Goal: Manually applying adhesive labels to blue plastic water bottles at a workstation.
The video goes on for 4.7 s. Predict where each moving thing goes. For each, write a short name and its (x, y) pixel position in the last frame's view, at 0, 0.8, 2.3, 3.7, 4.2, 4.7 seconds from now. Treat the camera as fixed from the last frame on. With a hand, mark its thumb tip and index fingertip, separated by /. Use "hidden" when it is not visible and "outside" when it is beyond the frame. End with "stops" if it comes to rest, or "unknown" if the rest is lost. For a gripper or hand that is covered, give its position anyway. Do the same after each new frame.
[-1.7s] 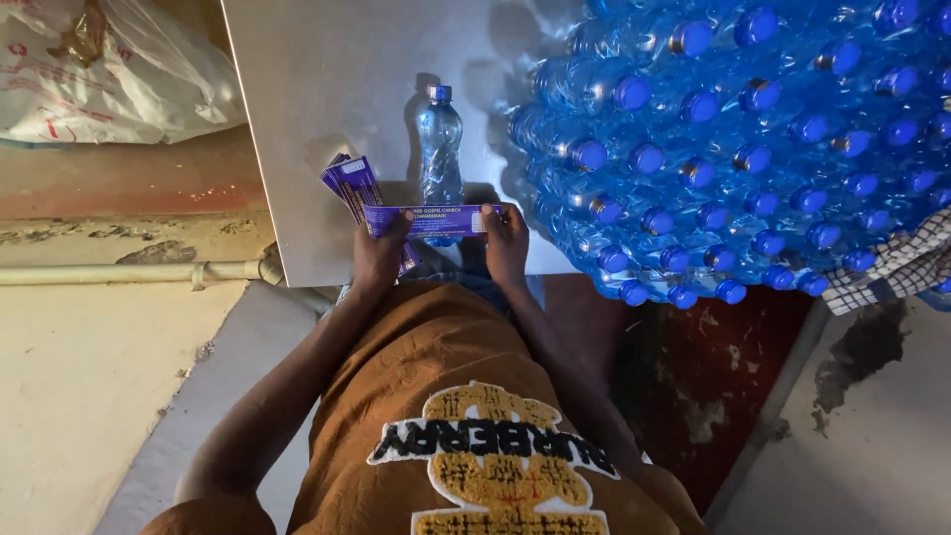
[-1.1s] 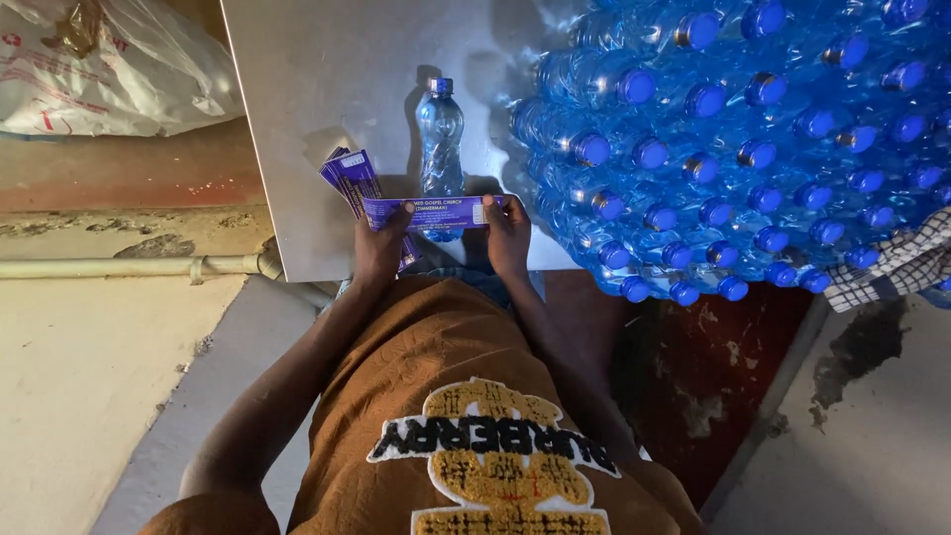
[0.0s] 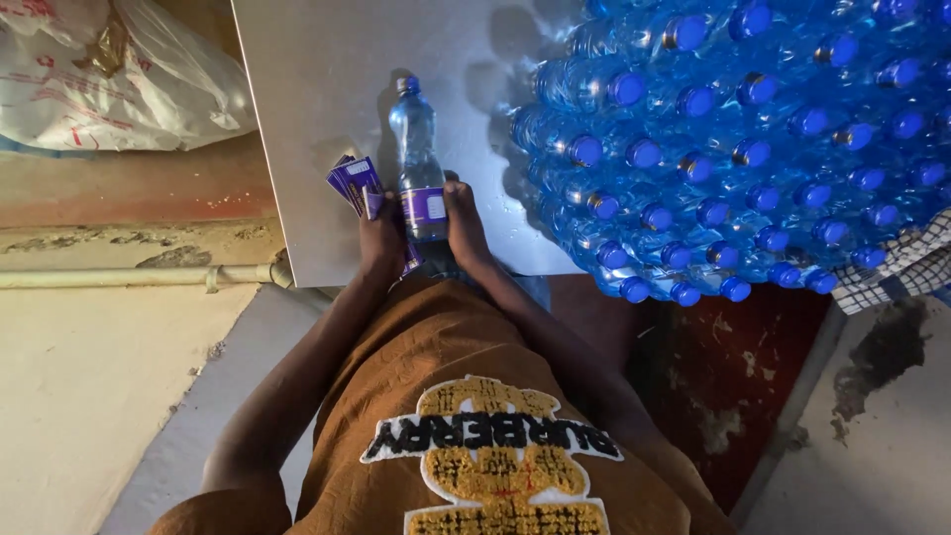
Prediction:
blue plastic water bottle: (419, 158) (416, 172) (592, 263) outside outside outside
purple adhesive label: (423, 207) (417, 203) (505, 298) hidden outside outside
purple adhesive label: hidden hidden hidden hidden (373, 206) (389, 226)
left hand: (396, 190)/(403, 201) (393, 185)/(387, 190) (513, 327)/(499, 300) outside (279, 15)/outside (331, 126)/(333, 113)
right hand: (447, 183)/(437, 190) (388, 130)/(419, 127) (692, 212)/(619, 178) (432, 237)/(438, 200) (358, 179)/(370, 150) (399, 194)/(402, 170)

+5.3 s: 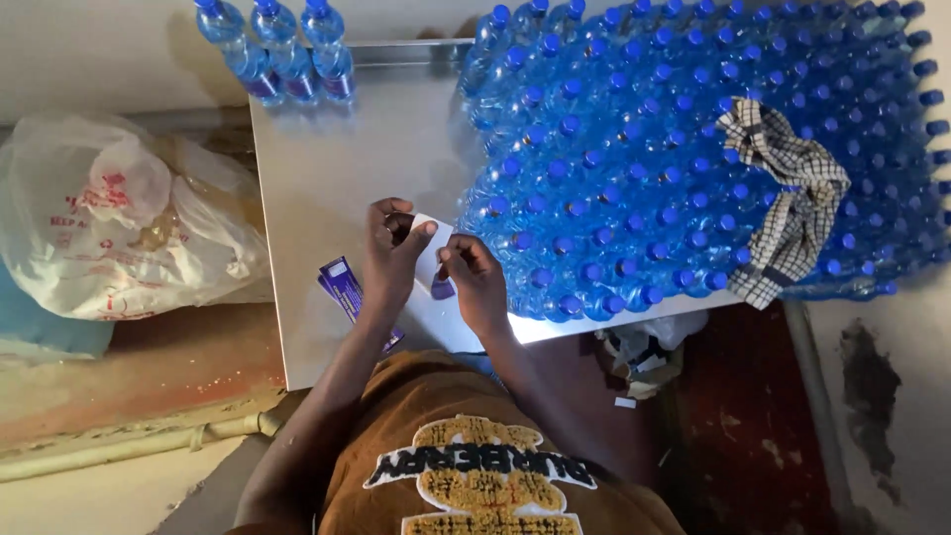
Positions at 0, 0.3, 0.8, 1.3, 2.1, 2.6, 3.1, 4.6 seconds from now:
blue plastic water bottle: hidden hidden hidden hidden (506, 234) (506, 234) (491, 230) (430, 270)
purple adhesive label: (432, 253) (447, 256) (477, 257) (497, 259) (531, 324) (713, 344) (712, 382) (420, 292)
white backing paper strip: hidden hidden hidden hidden (514, 362) (506, 343) stops
white backing paper strip: hidden hidden hidden hidden hidden (553, 288) (477, 347) (414, 342)
left hand: (430, 224)/(406, 211) (476, 257)/(459, 229) (480, 244)/(476, 238) (482, 248)/(488, 245) (551, 288)/(555, 283) (504, 262)/(506, 257) (517, 266)/(497, 231) (409, 284)/(400, 286)
right hand: (445, 249)/(441, 250) (464, 248)/(459, 256) (496, 258)/(492, 262) (516, 261)/(516, 245) (548, 308)/(549, 301) (748, 381)/(741, 391) (770, 435)/(761, 411) (456, 299)/(459, 294)

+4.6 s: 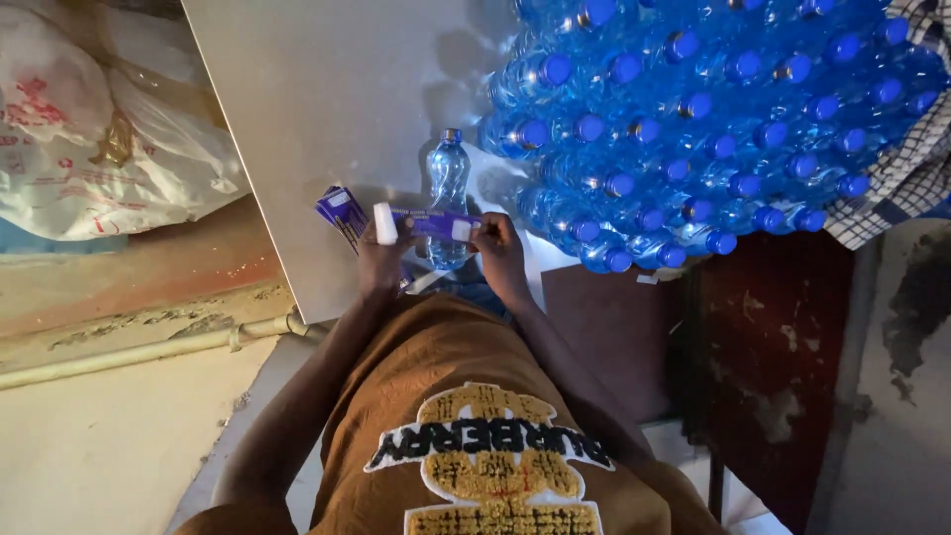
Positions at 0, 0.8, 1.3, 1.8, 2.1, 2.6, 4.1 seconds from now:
blue plastic water bottle: (447, 193) (447, 193) (447, 193) (447, 193) (447, 193) (433, 193) (417, 169)
purple adhesive label: (431, 224) (426, 225) (425, 221) (424, 219) (424, 221) (423, 228) (409, 218)
left hand: (416, 221)/(406, 220) (418, 223)/(407, 227) (422, 219)/(410, 220) (421, 221)/(408, 222) (420, 219)/(407, 222) (408, 221)/(400, 227) (399, 203)/(380, 203)
right hand: (473, 229)/(477, 221) (474, 226)/(479, 237) (474, 224)/(481, 240) (476, 222)/(483, 239) (473, 223)/(480, 238) (454, 224)/(459, 234) (418, 130)/(400, 141)

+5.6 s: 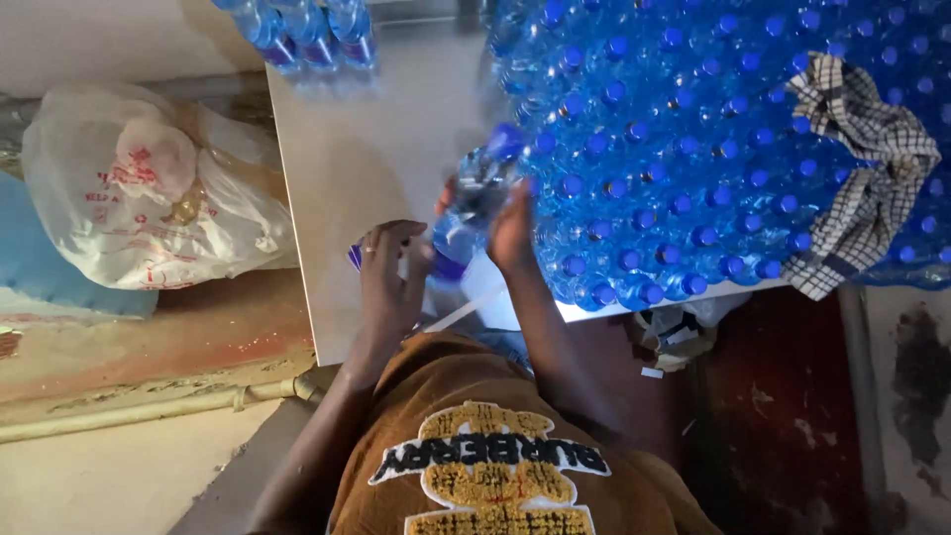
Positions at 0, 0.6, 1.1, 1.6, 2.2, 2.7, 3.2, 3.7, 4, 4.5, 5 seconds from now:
blue plastic water bottle: (475, 201) (275, 108) (251, 57) (263, 65) stops
blue plastic water bottle: hidden hidden hidden hidden hidden hidden hidden hidden (526, 274) (503, 254) (478, 211)
purple adhesive label: (447, 262) hidden hidden (285, 92) (285, 92) (285, 92) (285, 92) (285, 92) (285, 92) (285, 92) hidden
purple adhesive label: hidden hidden (374, 281) (375, 286) (461, 231) (495, 259) (463, 216) (541, 315) (541, 328) outside (476, 248)
white backing paper strip: hidden hidden hidden hidden hidden hidden hidden hidden hidden (494, 310) (447, 312)
left hand: (430, 244)/(424, 224) (309, 137)/(265, 111) (280, 81)/(230, 43) (301, 148)/(247, 131) (454, 227)/(441, 202) (503, 260)/(495, 256) (426, 213)/(427, 208) (551, 288)/(548, 278) (553, 318)/(548, 302) (506, 304)/(492, 273) (499, 224)/(485, 209)
right hand: (519, 181)/(463, 159) (395, 269)/(408, 239) (375, 255)/(380, 234) (380, 250)/(368, 243) (476, 218)/(472, 202) (524, 254)/(516, 253) (558, 307)/(565, 285) (569, 332)/(570, 302) (568, 331)/(564, 321) (940, 530)/outside (519, 288)/(518, 281)

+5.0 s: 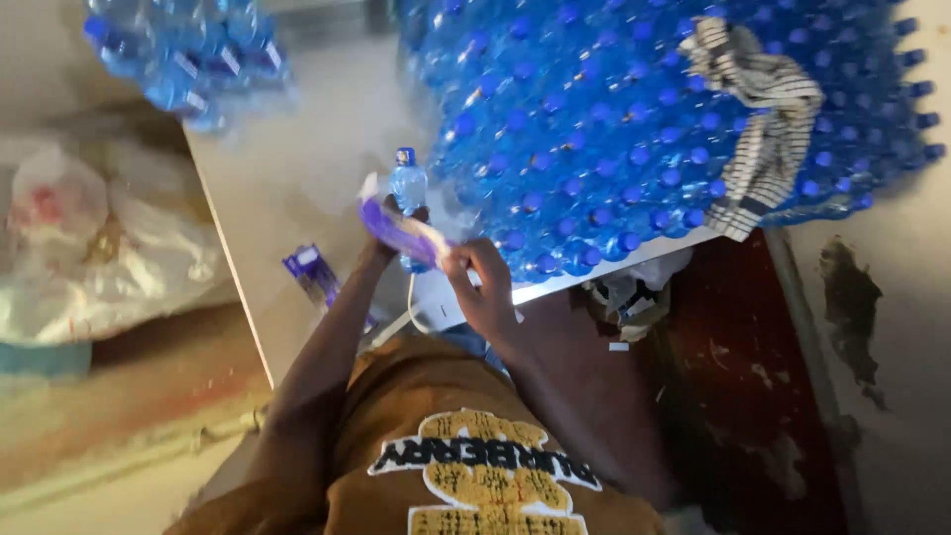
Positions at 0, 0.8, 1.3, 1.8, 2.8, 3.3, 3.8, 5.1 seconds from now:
blue plastic water bottle: (410, 205) (375, 230) (375, 230) (375, 230) (375, 230) (352, 225) (357, 238) (389, 179)
purple adhesive label: (401, 230) (372, 261) (368, 249) (364, 240) (367, 245) (359, 253) (362, 270) (380, 249)
left hand: (432, 214)/(417, 203) (359, 261)/(355, 276) (364, 257)/(361, 272) (363, 245)/(359, 258) (358, 250)/(358, 264) (341, 253)/(350, 261) (343, 274)/(348, 275) (365, 222)/(355, 220)
right hand: (450, 263)/(449, 258) (405, 262)/(416, 251) (410, 247)/(413, 263) (412, 244)/(418, 259) (399, 240)/(400, 252) (373, 231)/(375, 247) (362, 227)/(369, 226) (452, 131)/(373, 140)

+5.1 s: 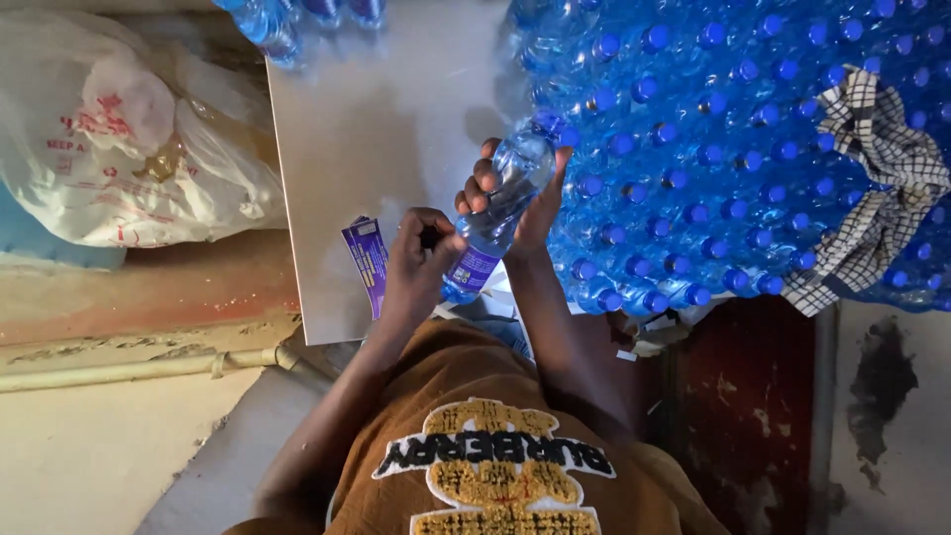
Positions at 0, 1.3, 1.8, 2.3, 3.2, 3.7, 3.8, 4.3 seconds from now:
blue plastic water bottle: (502, 205) outside (313, 24) stops
purple adhesive label: (471, 269) hidden (325, 50) stops
purple adhesive label: hidden hidden (367, 266) (454, 216) (507, 253) (934, 405) (750, 357) (610, 345)
left hand: (459, 235)/(447, 228) (329, 26)/(279, 7) (289, 150)/(277, 150) (447, 210)/(444, 174) (502, 236)/(493, 232) (529, 356)/(533, 331) (564, 348)/(565, 315) (606, 334)/(605, 330)
right hand: (570, 155)/(487, 148) (407, 254)/(412, 226) (366, 232)/(377, 233) (450, 204)/(445, 203) (536, 240)/(540, 260) (919, 487)/(938, 457) (769, 420)/(785, 399) (600, 365)/(622, 316)

